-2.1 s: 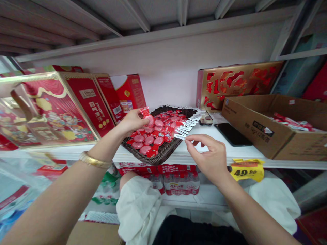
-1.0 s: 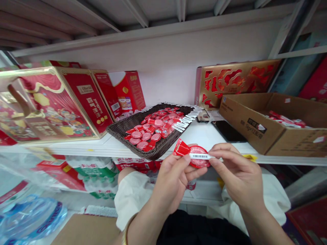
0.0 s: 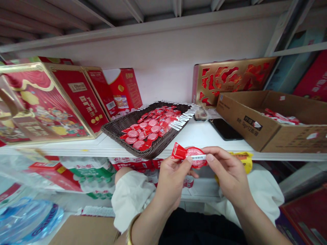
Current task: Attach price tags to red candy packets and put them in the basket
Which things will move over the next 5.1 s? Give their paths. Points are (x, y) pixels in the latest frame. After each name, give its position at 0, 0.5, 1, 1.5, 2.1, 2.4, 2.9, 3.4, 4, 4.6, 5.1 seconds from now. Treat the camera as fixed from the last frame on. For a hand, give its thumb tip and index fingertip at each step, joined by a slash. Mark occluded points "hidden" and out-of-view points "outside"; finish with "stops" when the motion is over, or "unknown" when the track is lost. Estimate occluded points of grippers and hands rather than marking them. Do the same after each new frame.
red candy packet: (191, 156) (193, 155) (221, 149) hidden hidden hidden hidden hidden hidden hidden hidden
white barcode tag: (198, 158) (199, 157) (227, 151) hidden hidden hidden hidden hidden hidden hidden hidden
red candy packet: hidden hidden hidden hidden hidden (156, 129) (158, 119) (187, 154) (189, 158) (192, 161) (194, 159)
white barcode tag: hidden hidden hidden hidden (175, 128) (174, 127) (184, 126) (200, 155) (194, 158) (199, 158) (200, 157)
left hand: (195, 155)/(196, 158) (199, 156)/(199, 157) (219, 151)/(215, 147) (265, 136)/(275, 126) (156, 131)/(153, 131) (157, 135)/(155, 133) (164, 125)/(165, 116) (200, 165)/(198, 147) (202, 160)/(199, 152) (203, 162)/(194, 155) (200, 160)/(193, 152)
right hand: (205, 156)/(200, 154) (205, 155)/(202, 154) (228, 151)/(229, 147) (306, 103)/(314, 96) (184, 132)/(184, 130) (177, 132)/(177, 131) (191, 130)/(187, 129) (208, 157)/(206, 153) (205, 157)/(198, 156) (205, 156)/(202, 150) (208, 153)/(205, 148)

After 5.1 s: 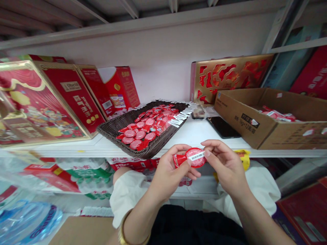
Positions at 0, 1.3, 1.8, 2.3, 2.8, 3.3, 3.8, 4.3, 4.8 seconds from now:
red candy packet: (191, 158) (242, 132) hidden hidden hidden hidden hidden hidden hidden
white barcode tag: (197, 157) (251, 133) hidden hidden hidden hidden hidden hidden hidden
red candy packet: hidden hidden hidden hidden (150, 119) (156, 127) (190, 162) stops
white barcode tag: hidden hidden hidden (174, 124) (173, 124) (185, 123) (203, 153) (196, 164) (195, 164)
left hand: (197, 159)/(191, 151) (226, 138)/(223, 128) (244, 137)/(255, 130) (152, 121)/(148, 120) (151, 125)/(150, 122) (162, 123)/(163, 117) (195, 163)/(193, 153) (195, 163)/(195, 157) (197, 164)/(192, 156)
right hand: (205, 152)/(202, 147) (246, 132)/(252, 126) (281, 104)/(287, 96) (184, 128)/(182, 129) (177, 129)/(176, 127) (192, 127)/(191, 126) (207, 155)/(206, 149) (199, 166)/(196, 163) (197, 160)/(196, 158)

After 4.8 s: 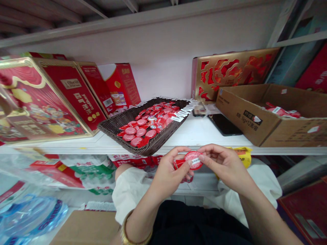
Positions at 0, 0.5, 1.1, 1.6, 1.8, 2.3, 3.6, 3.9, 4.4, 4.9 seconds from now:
red candy packet: (190, 161) (191, 158) (191, 158) (192, 156) (201, 152) hidden hidden hidden hidden hidden
white barcode tag: (195, 161) (196, 159) (196, 158) (195, 157) (204, 153) hidden hidden hidden hidden hidden
red candy packet: hidden hidden hidden hidden hidden hidden hidden hidden (160, 128) (150, 122)
white barcode tag: hidden hidden hidden hidden hidden hidden (176, 118) (179, 117) (184, 124) (188, 128)
left hand: (197, 161)/(192, 153) (192, 159)/(189, 154) (193, 158)/(188, 153) (192, 157)/(189, 152) (198, 155)/(191, 147) (292, 105)/(268, 77) (171, 123)/(167, 120) (161, 123)/(157, 122) (160, 135)/(163, 130) (157, 122)/(153, 117)
right hand: (198, 157)/(197, 155) (201, 152)/(199, 155) (201, 152)/(198, 154) (199, 153)/(200, 152) (211, 150)/(210, 149) (299, 93)/(316, 85) (180, 116)/(178, 119) (187, 119)/(184, 120) (192, 126)/(189, 127) (197, 131)/(195, 131)

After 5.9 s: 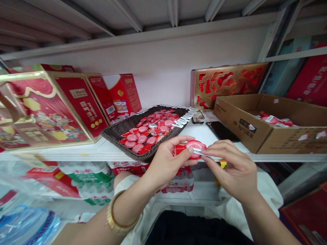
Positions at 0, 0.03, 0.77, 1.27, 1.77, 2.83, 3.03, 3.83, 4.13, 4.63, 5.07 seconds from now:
red candy packet: (192, 149) (192, 149) (196, 154) (197, 155) (197, 156) (281, 99) hidden hidden hidden hidden hidden
white barcode tag: (200, 152) (200, 153) (200, 155) (200, 156) (201, 156) (282, 98) hidden hidden hidden hidden hidden
red candy packet: hidden hidden hidden hidden hidden hidden hidden hidden (164, 127) (172, 130) (187, 143)
white barcode tag: hidden hidden hidden hidden hidden hidden hidden (178, 125) (178, 123) (191, 125) (193, 142)
left hand: (199, 149)/(195, 141) (199, 149)/(195, 141) (199, 153)/(196, 147) (198, 154)/(196, 149) (197, 155)/(195, 149) (276, 101)/(262, 95) (256, 117)/(247, 105) (166, 133)/(163, 131) (164, 133)/(163, 131) (176, 132)/(180, 124) (192, 147)/(197, 138)
right hand: (204, 157)/(200, 156) (203, 158)/(200, 156) (206, 153)/(204, 151) (208, 155)/(205, 152) (210, 152)/(204, 151) (286, 98)/(287, 97) unknown

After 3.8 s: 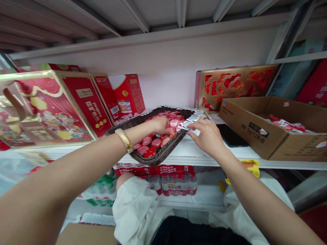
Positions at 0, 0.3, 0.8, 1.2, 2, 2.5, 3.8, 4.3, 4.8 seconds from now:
red candy packet: hidden (169, 129) (181, 133) (198, 148) (208, 160) (204, 164) (201, 163) (236, 143) hidden
white barcode tag: (184, 127) (184, 126) (202, 128) (204, 147) (211, 161) (208, 165) (203, 164) (240, 142) hidden
left hand: (171, 135)/(168, 133) (169, 135)/(168, 133) (185, 136)/(188, 127) (204, 153)/(209, 142) (212, 162)/(212, 150) (206, 163)/(205, 158) (204, 162)/(201, 158) (225, 153)/(219, 141) (284, 133)/(277, 115)
right hand: (189, 132)/(187, 129) (188, 128)/(186, 130) (210, 134)/(206, 132) (212, 154)/(212, 152) (220, 161)/(214, 149) (217, 161)/(209, 158) (209, 160)/(205, 158) (249, 139)/(244, 136) (310, 103)/(310, 100)

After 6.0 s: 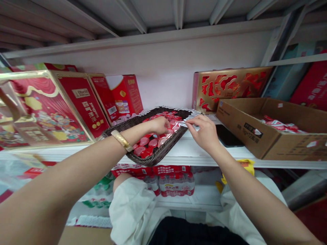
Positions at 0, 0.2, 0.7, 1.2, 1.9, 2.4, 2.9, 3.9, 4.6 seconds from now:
red candy packet: hidden (165, 127) (189, 136) (202, 157) (203, 158) (205, 163) (203, 165) (210, 160) hidden
white barcode tag: (183, 124) (186, 123) (213, 133) (208, 154) (210, 159) (210, 164) (207, 166) (213, 163) hidden
left hand: (168, 133)/(169, 133) (164, 127)/(165, 127) (196, 137)/(194, 130) (203, 148)/(209, 148) (211, 162)/(208, 151) (214, 167)/(208, 160) (211, 167)/(206, 159) (215, 163)/(205, 154) (216, 138)/(221, 127)
right hand: (188, 123)/(184, 124) (193, 125)/(190, 125) (220, 140)/(221, 135) (218, 158)/(215, 155) (217, 160)/(212, 149) (216, 158)/(211, 156) (213, 160)/(209, 158) (217, 160)/(215, 154) (272, 114)/(269, 112)

